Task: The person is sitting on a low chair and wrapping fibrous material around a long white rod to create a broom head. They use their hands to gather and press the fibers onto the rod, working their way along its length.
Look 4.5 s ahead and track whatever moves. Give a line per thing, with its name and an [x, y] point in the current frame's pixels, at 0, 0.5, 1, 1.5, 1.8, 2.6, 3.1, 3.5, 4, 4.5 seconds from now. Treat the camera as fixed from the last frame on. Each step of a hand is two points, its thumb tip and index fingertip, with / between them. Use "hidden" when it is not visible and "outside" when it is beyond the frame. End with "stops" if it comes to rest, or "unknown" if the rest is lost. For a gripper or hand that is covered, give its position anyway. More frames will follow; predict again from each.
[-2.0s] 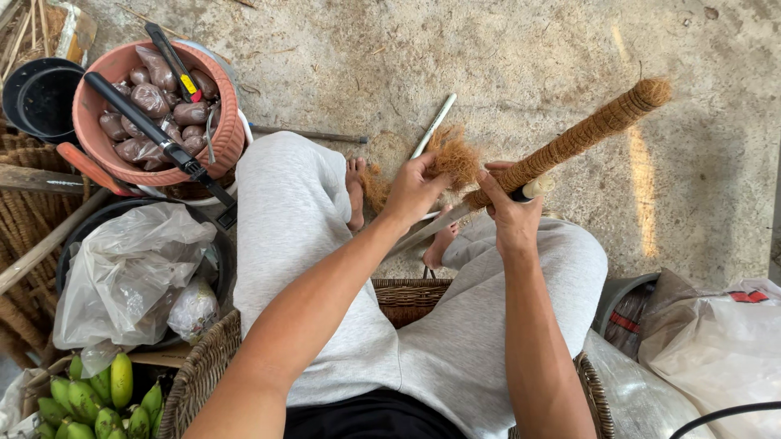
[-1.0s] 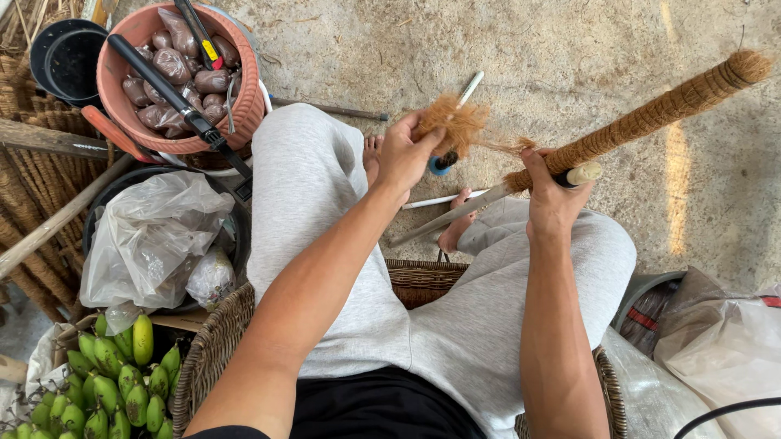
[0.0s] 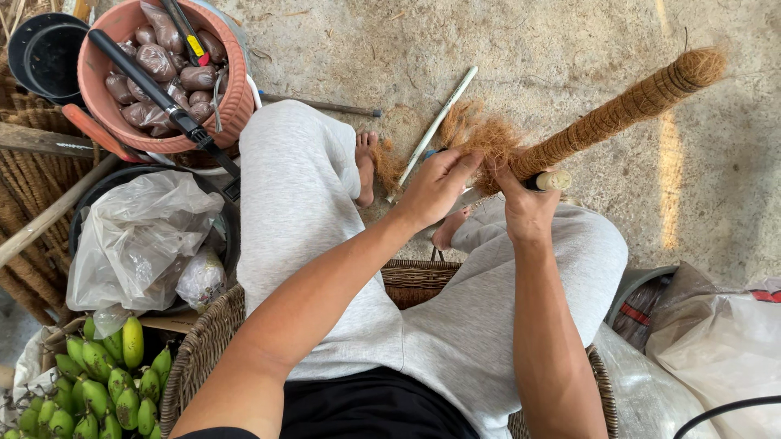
coir-wrapped pole: [561, 145] [565, 145] [565, 151] [564, 150] [563, 150] [561, 161] [571, 174] [553, 158] [530, 152] [546, 168]
black thread spool with pale core: [548, 182] [549, 184] [552, 186] [551, 185] [548, 186] [553, 193] [567, 204] [543, 197] [543, 174] [557, 188]
large clump of coconut fiber: [491, 144] [480, 142] [493, 153] [478, 145] [471, 148] [482, 151] [461, 152] [467, 160] [460, 151] [476, 164]
left hand: [481, 156]/[475, 175] [486, 147]/[481, 148] [481, 142]/[470, 177] [487, 152]/[477, 171] [469, 131]/[460, 165] [476, 146]/[480, 136] [475, 148]/[460, 155] [476, 170]/[480, 159] [470, 160]/[470, 156] [480, 179]/[459, 186]
right hand: [496, 165]/[506, 155] [492, 166]/[506, 160] [489, 170]/[503, 162] [489, 172]/[502, 164] [486, 171]/[502, 167] [494, 171]/[504, 171] [504, 181]/[513, 177] [482, 183]/[491, 181] [477, 174]/[486, 169] [499, 174]/[504, 168]

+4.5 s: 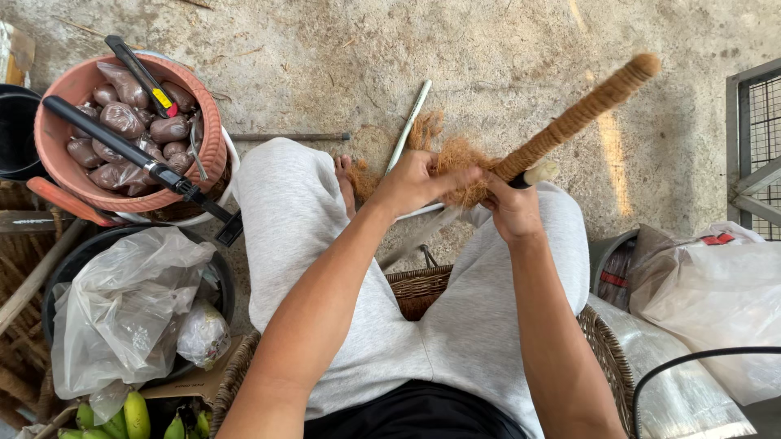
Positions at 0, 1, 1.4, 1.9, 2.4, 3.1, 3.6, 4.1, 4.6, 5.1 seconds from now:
coir-wrapped pole: [522, 159] [507, 165] [507, 167] [507, 158] [500, 151] [523, 158] [540, 154] [547, 118] [529, 110] [533, 111]
black thread spool with pale core: [536, 174] [516, 186] [510, 190] [516, 178] [510, 174] [528, 177] [542, 176] [598, 113] [570, 114] [576, 114]
large clump of coconut fiber: [460, 166] [446, 169] [445, 175] [445, 178] [451, 183] [454, 180] [446, 155] [459, 158] [455, 157] [468, 163]
left hand: [468, 179]/[447, 189] [458, 196]/[460, 163] [458, 179]/[456, 169] [459, 157]/[477, 141] [460, 160]/[473, 160] [462, 162]/[457, 148] [449, 157]/[432, 144] [468, 164]/[478, 151] [464, 166]/[475, 148] [448, 156]/[479, 167]
right hand: [482, 171]/[485, 165] [465, 193]/[471, 182] [461, 183]/[464, 180] [463, 178]/[476, 160] [457, 186]/[467, 168] [469, 181]/[477, 167] [483, 176]/[488, 170] [507, 119]/[516, 122] [485, 118]/[497, 116] [491, 116]/[508, 114]

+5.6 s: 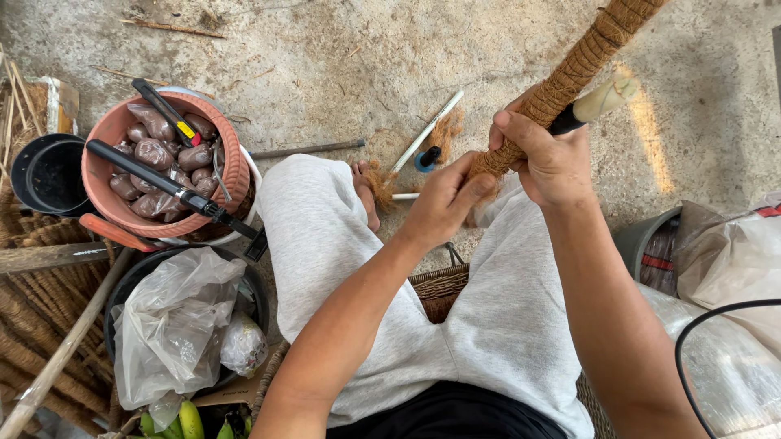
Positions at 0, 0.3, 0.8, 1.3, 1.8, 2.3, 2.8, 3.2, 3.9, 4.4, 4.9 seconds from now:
coir-wrapped pole: [547, 104] [544, 106] [534, 106] [556, 108] [506, 125] [507, 119] [503, 124] [513, 116] [502, 117] [510, 115] [520, 111]
black thread spool with pale core: [592, 105] [589, 110] [574, 111] [600, 112] [524, 143] [533, 120] [532, 116] [542, 114] [528, 111] [535, 115] [547, 108]
large clump of coconut fiber: [484, 167] [485, 172] [479, 174] [459, 153] [459, 133] [462, 148] [468, 151] [469, 147] [458, 126] [470, 123] [486, 113]
left hand: [490, 181]/[495, 179] [513, 178]/[496, 160] [510, 200]/[505, 175] [460, 153]/[477, 145] [455, 134]/[469, 109] [465, 135]/[470, 110] [461, 122]/[468, 130] [454, 129]/[460, 140] [452, 110]/[452, 109] [462, 112]/[459, 108] [491, 103]/[477, 61]
right hand: [500, 119]/[514, 113] [496, 122]/[506, 119] [487, 119]/[502, 116] [513, 121]/[529, 116] [464, 156]/[471, 140] [476, 150]/[475, 128] [479, 150]/[481, 120] [482, 144]/[481, 113] [473, 132]/[479, 122] [477, 130]/[480, 120] [488, 130]/[488, 110]

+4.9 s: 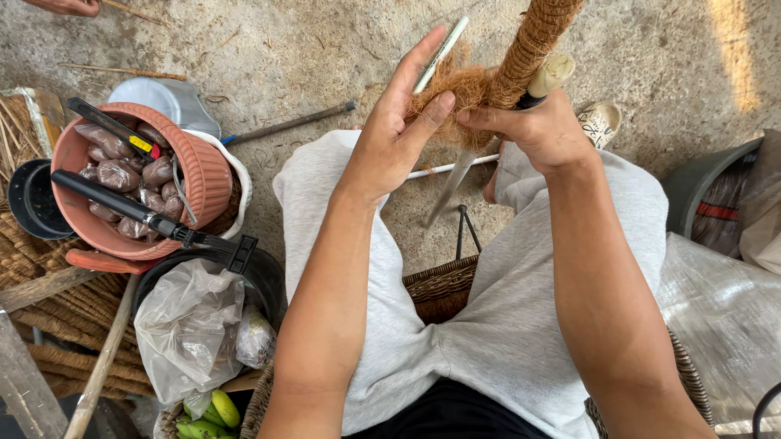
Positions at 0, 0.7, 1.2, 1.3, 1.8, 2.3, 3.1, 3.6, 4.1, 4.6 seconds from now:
coir-wrapped pole: [509, 88] [564, 83] [582, 46] [591, 38] [603, 42] [572, 48] [562, 97] [512, 146] [531, 132] [569, 99]
black thread spool with pale core: [547, 79] [665, 32] [659, 24] [663, 19] [662, 32] [629, 32] [600, 98] [540, 162] [560, 151] [590, 120]
large clump of coconut fiber: [459, 102] [551, 33] [564, 17] [564, 17] [551, 50] [533, 28] [496, 103] [445, 181] [459, 156] [478, 130]
small wispy tuft of coconut fiber: [380, 146] [380, 146] [380, 146] [377, 132] [383, 138] [406, 85] [395, 93] [446, 109] [497, 93] [473, 103]
left hand: [456, 99]/[439, 29] [378, 144]/[373, 141] [373, 179]/[374, 176] [377, 179]/[376, 176] [380, 168]/[380, 171] [388, 77]/[391, 69] [339, 54]/[358, 48] [427, 105]/[420, 37] [465, 120]/[450, 47] [458, 133]/[414, 72]
right hand: [466, 121]/[467, 89] [569, 60]/[578, 43] [576, 32]/[583, 25] [574, 37]/[576, 30] [570, 63]/[579, 51] [543, 49]/[555, 38] [518, 117]/[521, 106] [465, 197]/[458, 148] [472, 170]/[471, 115] [493, 139]/[506, 104]

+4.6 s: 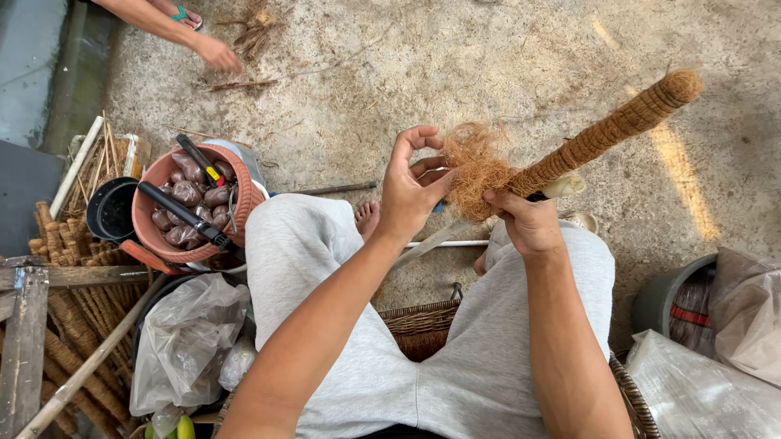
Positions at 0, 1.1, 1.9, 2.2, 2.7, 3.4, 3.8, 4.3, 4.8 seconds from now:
coir-wrapped pole: [543, 172] [560, 165] [490, 200] [516, 177] [554, 160] [536, 164] [543, 162] [529, 156] [539, 158]
black thread spool with pale core: [559, 188] [576, 181] [511, 217] [533, 195] [572, 176] [549, 174] [565, 170] [540, 173] [560, 166]
large clump of coconut fiber: [478, 188] [507, 174] [443, 213] [464, 184] [497, 160] [487, 190] [497, 173] [469, 171] [495, 164]
small wispy tuft of coconut fiber: [471, 144] [418, 115] [429, 177] [381, 123] [402, 155] [448, 203] [392, 160] hidden hidden
left hand: [462, 174]/[437, 133] [392, 129]/[400, 125] [431, 189]/[423, 183] [383, 132]/[379, 131] [398, 161]/[399, 160] [461, 221]/[464, 213] [412, 180]/[407, 174] [444, 178]/[448, 168] [382, 153]/[392, 149]
right hand: [489, 195]/[499, 172] [512, 183]/[524, 162] [462, 226]/[464, 205] [477, 200]/[482, 179] [501, 168]/[522, 146] [489, 195]/[472, 161] [503, 178]/[513, 163] [483, 180]/[494, 160] [502, 173]/[512, 161]

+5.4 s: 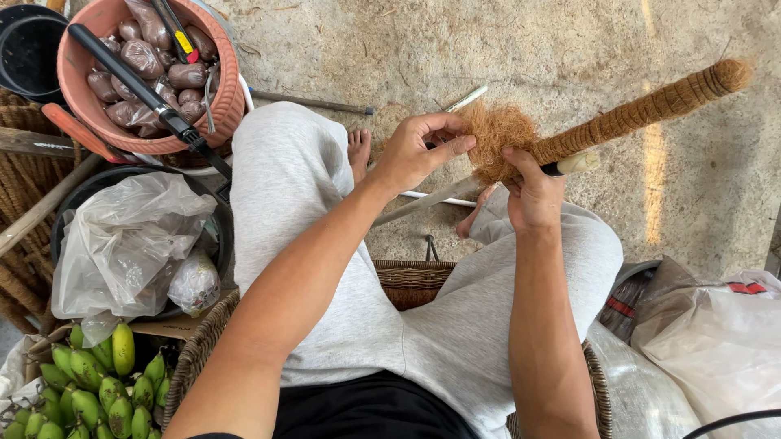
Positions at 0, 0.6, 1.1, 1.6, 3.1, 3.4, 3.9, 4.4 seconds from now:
coir-wrapped pole: [561, 145] [551, 141] [546, 146] [548, 144] [550, 142] [561, 141] [538, 142] [543, 147]
black thread spool with pale core: [571, 163] [560, 160] [553, 161] [559, 160] [559, 159] [572, 157] [552, 155] [555, 163]
large clump of coconut fiber: [500, 138] [491, 135] [488, 138] [491, 141] [495, 143] [507, 141] [468, 137] [465, 138]
left hand: [472, 147]/[470, 134] [478, 151]/[478, 141] [469, 143]/[473, 137] [475, 158]/[467, 157] [478, 158]/[474, 161] [466, 166]/[473, 116] [471, 150]/[481, 136] [470, 148]/[474, 145]
right hand: [508, 153]/[525, 141] [502, 149]/[514, 139] [496, 154]/[510, 136] [496, 157]/[516, 133] [491, 156]/[515, 129] [501, 153]/[520, 132] [490, 154]/[498, 142] [485, 163]/[499, 152]

